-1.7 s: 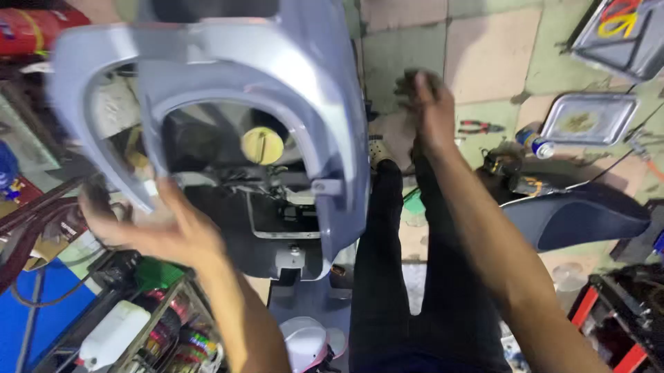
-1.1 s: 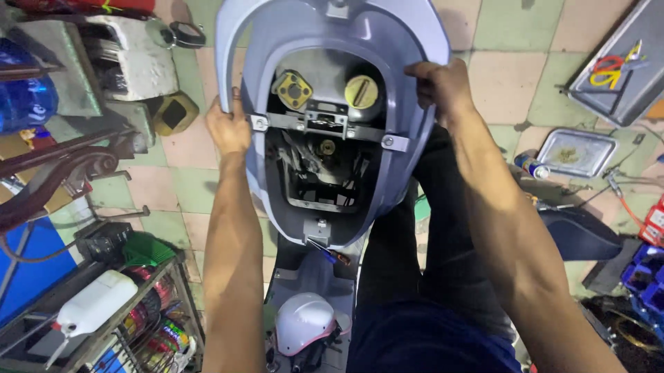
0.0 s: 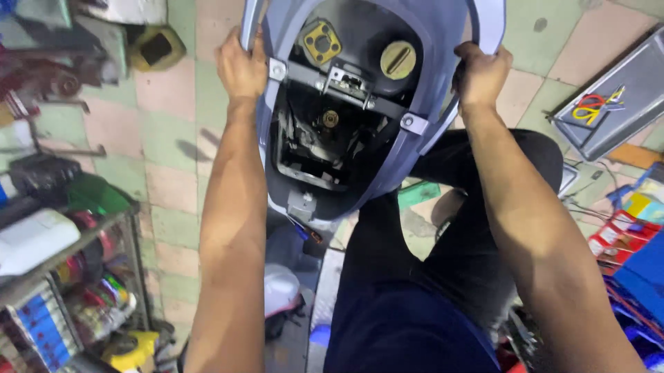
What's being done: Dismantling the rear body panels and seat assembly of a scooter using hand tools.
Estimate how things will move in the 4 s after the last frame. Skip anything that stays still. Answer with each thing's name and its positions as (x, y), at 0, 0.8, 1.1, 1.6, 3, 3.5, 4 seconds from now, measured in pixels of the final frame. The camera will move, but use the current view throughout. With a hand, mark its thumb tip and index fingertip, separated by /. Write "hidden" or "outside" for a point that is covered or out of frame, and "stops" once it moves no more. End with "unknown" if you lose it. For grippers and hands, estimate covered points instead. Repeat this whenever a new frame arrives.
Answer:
lavender-gray scooter: (311, 174) (307, 172) (286, 86) stops
left hand: (257, 29)/(252, 32) (266, 33)/(206, 47) (379, 135)/(373, 138) (371, 144)/(376, 149) unknown
right hand: (458, 47)/(465, 58) (470, 47)/(476, 42) (467, 109)/(475, 101) (402, 152)/(395, 139) outside outside outside

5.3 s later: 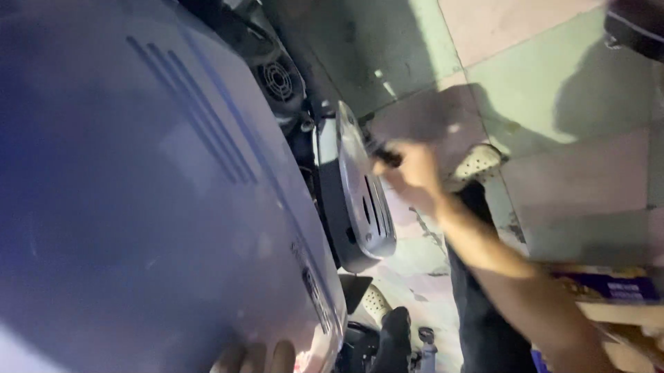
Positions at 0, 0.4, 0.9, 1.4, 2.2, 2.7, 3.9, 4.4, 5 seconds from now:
black oil dipstick cap: (387, 156) (331, 164) (325, 121) (324, 122) (321, 122) (317, 136) (317, 128) (322, 124) (315, 135)
left hand: (312, 344)/(287, 320) outside/(278, 356) outside/(277, 360) outside/(273, 355) outside/(270, 347) outside/(266, 352) outside/(273, 348) outside/(273, 347) outside/(275, 347)
right hand: (363, 155)/(373, 161) (324, 168)/(335, 171) (316, 140)/(320, 134) (321, 147)/(314, 135) (314, 129)/(319, 144) (315, 130)/(314, 138) (313, 129)/(317, 141) (318, 130)/(316, 142) (322, 133)/(317, 134)

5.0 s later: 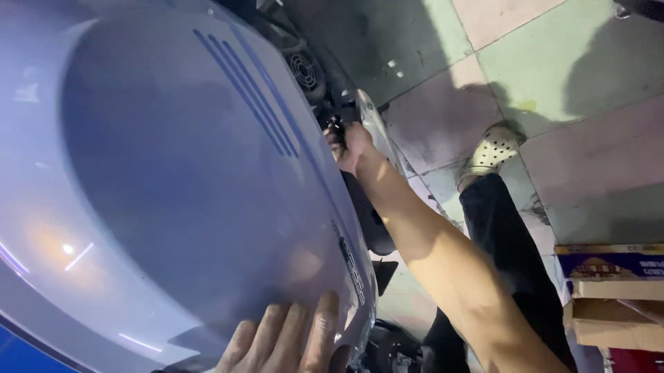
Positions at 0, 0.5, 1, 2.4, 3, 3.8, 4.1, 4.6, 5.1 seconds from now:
lavender-gray scooter: (182, 186) (182, 186) (182, 186) (182, 186) (182, 186) (23, 96) (31, 96) (46, 69) (40, 45)
black oil dipstick cap: (336, 126) (343, 108) (341, 108) hidden hidden hidden hidden hidden hidden
left hand: (346, 333)/(325, 295) (337, 333)/(325, 296) (341, 327)/(321, 288) (82, 350)/(90, 336) outside (123, 295)/(180, 255) (104, 301)/(165, 280) (88, 315)/(140, 309) (106, 291)/(171, 259)
right hand: (343, 124)/(338, 125) (331, 116)/(352, 118) (328, 121)/(328, 129) outside (247, 370)/outside (176, 349)/(169, 348) (167, 349)/(168, 344) (172, 335)/(179, 328) (165, 347)/(169, 339)

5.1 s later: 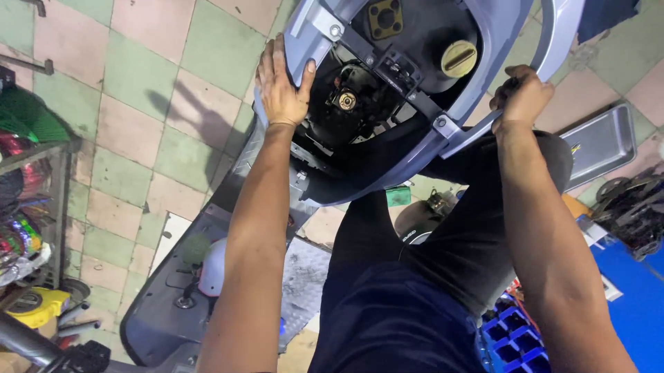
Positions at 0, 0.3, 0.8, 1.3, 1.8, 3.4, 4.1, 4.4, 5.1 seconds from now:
blue-handled screwdriver: (267, 228) (267, 228) (267, 228) (267, 228) (267, 228) (259, 188) (290, 220) (350, 151) (334, 100)
left hand: (310, 64)/(278, 35) (309, 61)/(278, 33) (313, 61)/(279, 34) (336, 109)/(303, 115) (346, 241)/(353, 200) (267, 197)/(269, 199) (297, 192)/(304, 191) (350, 160)/(347, 158) (364, 153)/(360, 153)
right hand: (517, 74)/(511, 75) (517, 74)/(513, 73) (522, 67)/(520, 68) (495, 99)/(496, 103) (458, 364)/(390, 361) (346, 194)/(343, 184) (308, 214)/(312, 193) (359, 139)/(355, 126) (347, 92)/(352, 69)

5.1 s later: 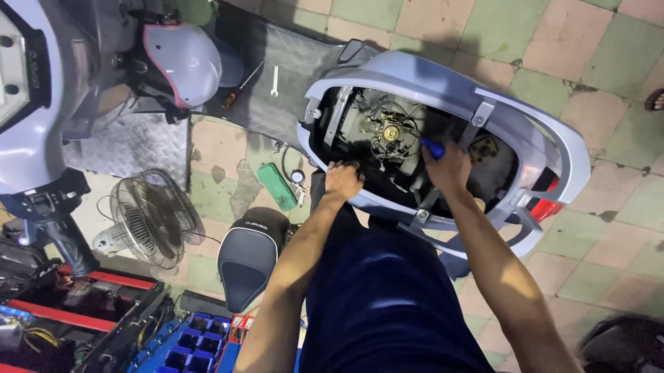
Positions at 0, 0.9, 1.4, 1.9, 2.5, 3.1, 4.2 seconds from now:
blue-handled screwdriver: (428, 146) (421, 140) (419, 139) (409, 140) (406, 132) (405, 129) (399, 127)
right hand: (424, 149)/(438, 146) (417, 141)/(429, 139) (418, 140)/(427, 137) (408, 148)/(410, 137) (406, 138)/(408, 142) (399, 141)/(414, 128) (402, 132)/(408, 136)

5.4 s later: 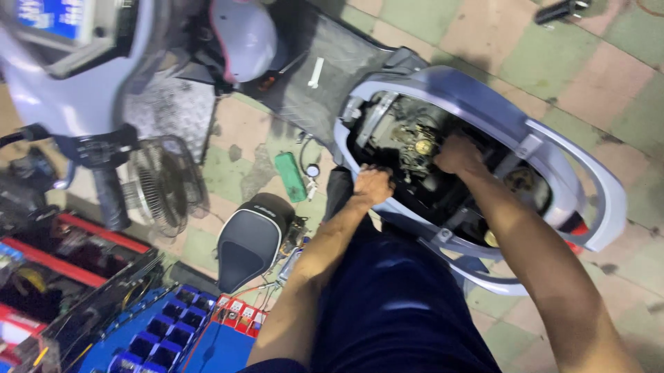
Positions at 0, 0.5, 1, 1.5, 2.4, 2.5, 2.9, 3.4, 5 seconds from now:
blue-handled screwdriver: hidden (447, 152) (448, 154) (447, 158) (440, 158) (438, 159) (439, 159) (438, 158) (422, 162)
left hand: (394, 182)/(390, 179) (395, 182)/(391, 178) (396, 183)/(392, 178) (395, 183)/(391, 179) (395, 183)/(391, 179) (395, 184)/(391, 179) (395, 184)/(391, 180) (396, 185)/(391, 180) outside
right hand: (434, 157)/(448, 152) (445, 144)/(449, 147) (447, 146)/(446, 148) (440, 150)/(443, 152) (440, 154)/(437, 159) (440, 154)/(436, 161) (441, 154)/(436, 161) (437, 155)/(435, 161) (419, 171)/(421, 171)

